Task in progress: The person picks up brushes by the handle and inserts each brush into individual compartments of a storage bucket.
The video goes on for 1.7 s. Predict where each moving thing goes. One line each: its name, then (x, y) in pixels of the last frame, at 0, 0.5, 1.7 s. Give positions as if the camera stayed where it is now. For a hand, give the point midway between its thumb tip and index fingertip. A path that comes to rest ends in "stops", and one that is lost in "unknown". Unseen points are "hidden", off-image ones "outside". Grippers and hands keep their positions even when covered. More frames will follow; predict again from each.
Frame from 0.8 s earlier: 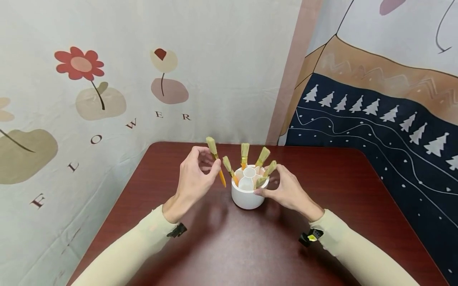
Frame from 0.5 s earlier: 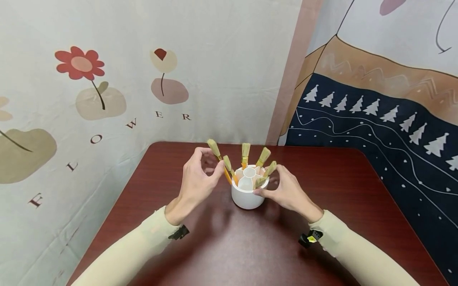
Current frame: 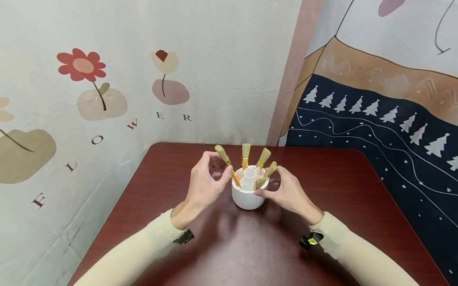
orange-handled paintbrush: (228, 164) (233, 169) (237, 181)
left hand: (221, 164) (226, 170) (230, 183)

